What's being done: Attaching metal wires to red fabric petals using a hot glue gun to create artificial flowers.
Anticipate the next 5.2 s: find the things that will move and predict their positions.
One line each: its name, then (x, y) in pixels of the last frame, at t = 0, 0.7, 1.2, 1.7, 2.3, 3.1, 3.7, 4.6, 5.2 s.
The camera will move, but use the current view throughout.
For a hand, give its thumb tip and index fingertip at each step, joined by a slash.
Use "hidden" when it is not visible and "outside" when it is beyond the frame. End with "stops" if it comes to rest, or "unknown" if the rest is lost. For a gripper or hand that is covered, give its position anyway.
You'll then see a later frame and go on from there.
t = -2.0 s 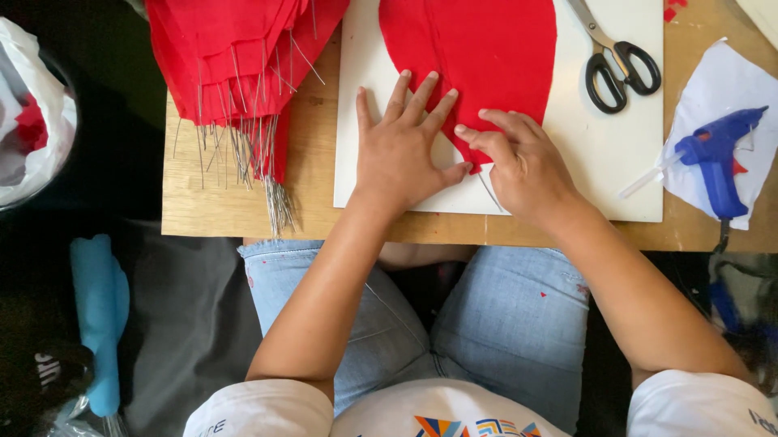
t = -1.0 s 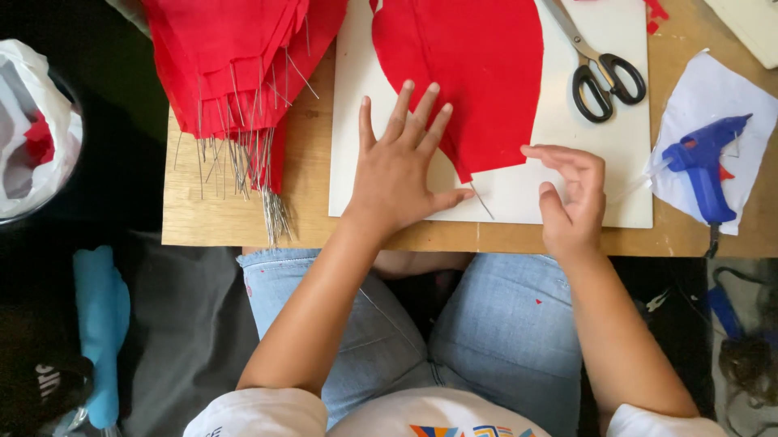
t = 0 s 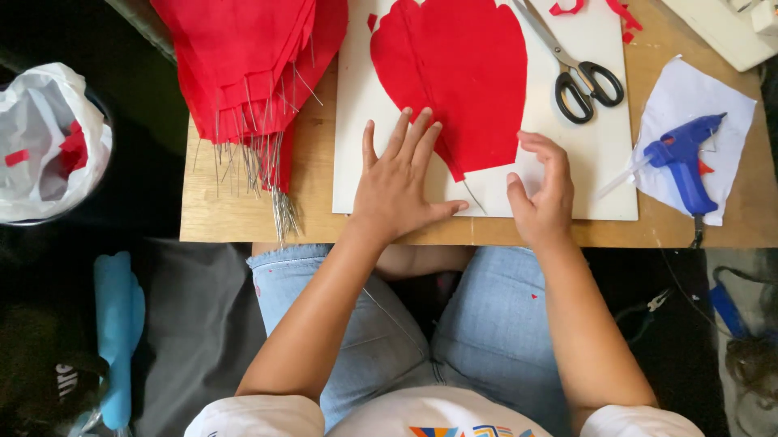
red fabric petal: (452, 80) (452, 80) (452, 80) (452, 80) (452, 80) (452, 80) (452, 80) (437, 100) (462, 81)
left hand: (467, 207)/(436, 127) (428, 128)/(425, 87) (445, 127)/(414, 79) (440, 122)/(410, 76) (441, 124)/(408, 73) (440, 126)/(401, 74) (468, 115)/(433, 62) (473, 122)/(435, 62) (465, 115)/(433, 57)
right hand: (510, 173)/(520, 143) (422, 215)/(435, 153) (430, 144)/(433, 90) (406, 52)/(400, 38) (456, 64)/(442, 73) (408, 30)/(409, 29) outside (448, 53)/(460, 10) (481, 122)/(504, 59)

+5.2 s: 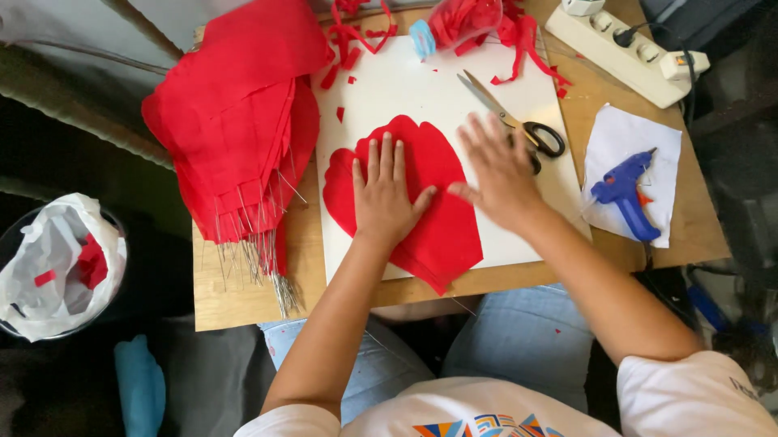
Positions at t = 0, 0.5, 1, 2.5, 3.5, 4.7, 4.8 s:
left hand: (431, 188)/(397, 142) (396, 202)/(369, 164) (399, 213)/(367, 170) (420, 215)/(384, 171) (411, 216)/(393, 178) (446, 215)/(446, 215) (449, 218)/(448, 218)
right hand: (446, 193)/(457, 137) (373, 238)/(366, 176) (414, 182)/(431, 126) (526, 102)/(542, 69) (674, 57)/(666, 59) (470, 260)/(460, 253) (468, 258)/(459, 250)

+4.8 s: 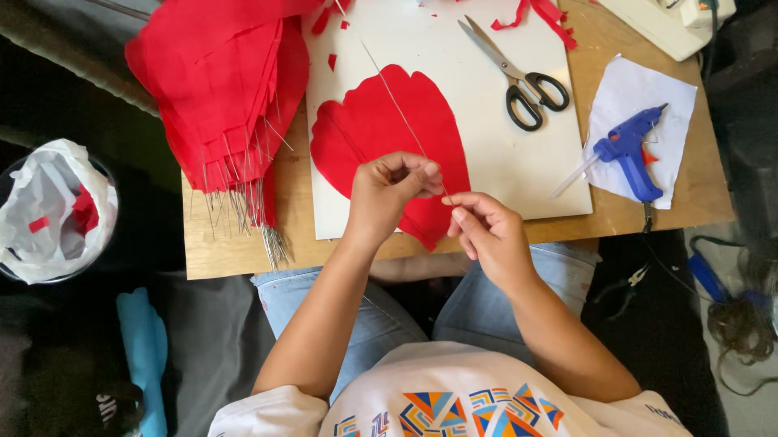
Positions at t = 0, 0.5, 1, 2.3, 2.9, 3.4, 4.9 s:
thin metal wire: (393, 100) (388, 101) (389, 103) (384, 114) (389, 112) (380, 111) (407, 114)
left hand: (436, 166)/(436, 168) (435, 172)/(435, 175) (434, 172)/(433, 174) (415, 159)/(416, 162) (431, 176)/(425, 164) (431, 174)/(426, 163) (439, 180)/(438, 167)

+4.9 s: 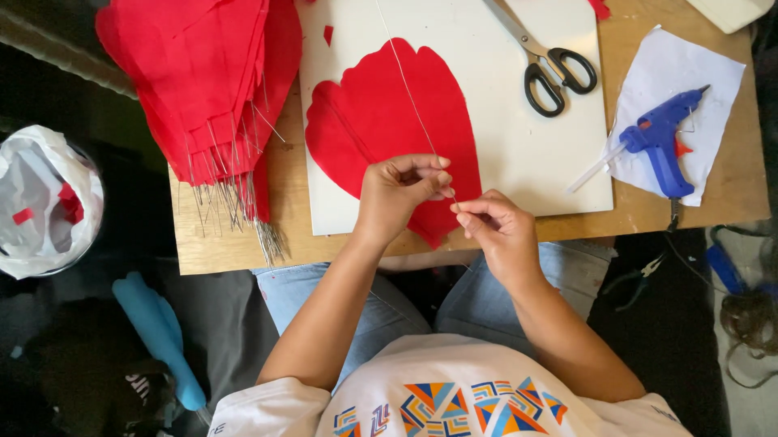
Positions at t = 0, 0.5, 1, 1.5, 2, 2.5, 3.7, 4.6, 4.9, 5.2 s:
thin metal wire: (411, 100) (413, 100) (414, 132) (464, 172) (467, 184) (464, 178) (464, 196) (460, 185) (459, 192) (461, 199)
left hand: (445, 176)/(445, 161) (444, 174)/(442, 156) (417, 143)/(419, 123) (461, 198)/(466, 181) (461, 216)/(465, 194) (455, 189)/(462, 184) (463, 212)/(473, 195) (459, 189)/(470, 184) (462, 196)/(475, 187) (463, 202)/(476, 190)
right hand: (456, 214)/(457, 205) (456, 217)/(457, 206) (470, 223)/(464, 212) (475, 147)/(476, 149) (482, 141)/(488, 147) (476, 146)/(480, 150) (492, 140)/(491, 158) (499, 133)/(486, 134) (504, 128)/(499, 138) (500, 131)/(500, 145)

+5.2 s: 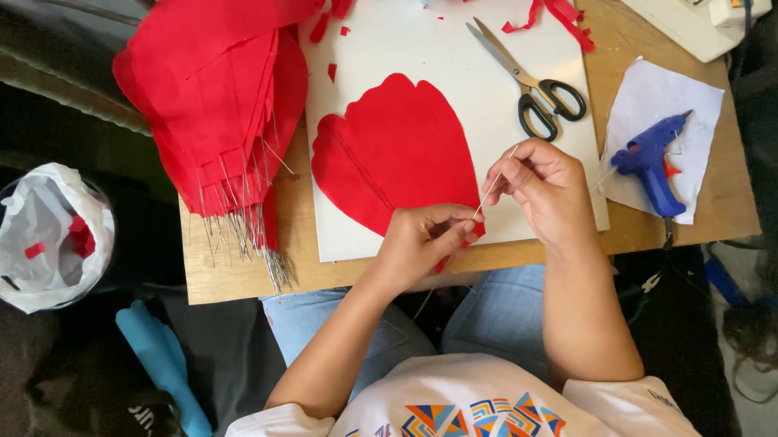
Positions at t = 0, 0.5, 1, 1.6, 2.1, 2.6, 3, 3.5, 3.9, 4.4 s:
thin metal wire: (467, 227) (455, 234) (445, 202) (396, 190) (393, 183) (392, 180) (385, 168) (387, 156) (386, 151) (385, 147)
left hand: (469, 230)/(480, 217) (460, 219)/(470, 203) (430, 170)/(432, 155) (328, 141)/(332, 130) (374, 178)/(377, 171) (383, 180)/(384, 172) (425, 196)/(421, 187) stops
right hand: (501, 163)/(502, 175) (496, 159)/(485, 161) (453, 237)/(453, 227) (470, 260)/(469, 255) (477, 236)/(474, 228) (479, 230)/(476, 222) (473, 230)/(470, 221) (468, 236)/(466, 225) (465, 242)/(462, 233) (461, 248)/(457, 238)

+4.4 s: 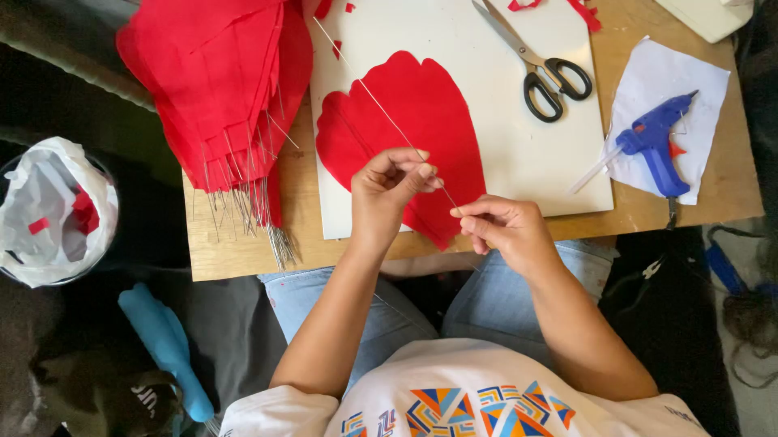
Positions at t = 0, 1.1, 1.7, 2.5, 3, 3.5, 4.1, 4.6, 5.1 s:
thin metal wire: (389, 119) (381, 91) (398, 77) (397, 75) (405, 67) (438, 87) (476, 194) (474, 167) (498, 161)
left hand: (430, 168)/(426, 155) (444, 168)/(440, 157) (453, 148)/(449, 139) (447, 133)/(446, 127) (453, 131)/(451, 120) (454, 117)/(451, 105) (461, 150)/(462, 155) (450, 128)/(458, 134) (456, 144)/(424, 87)
right hand: (463, 224)/(459, 213) (470, 211)/(468, 204) (473, 193)/(471, 185) (475, 193)/(474, 184) (476, 188)/(475, 182) (484, 184)/(476, 173) (708, 205)/(702, 196) (492, 223)/(495, 210) (510, 199)/(512, 182)

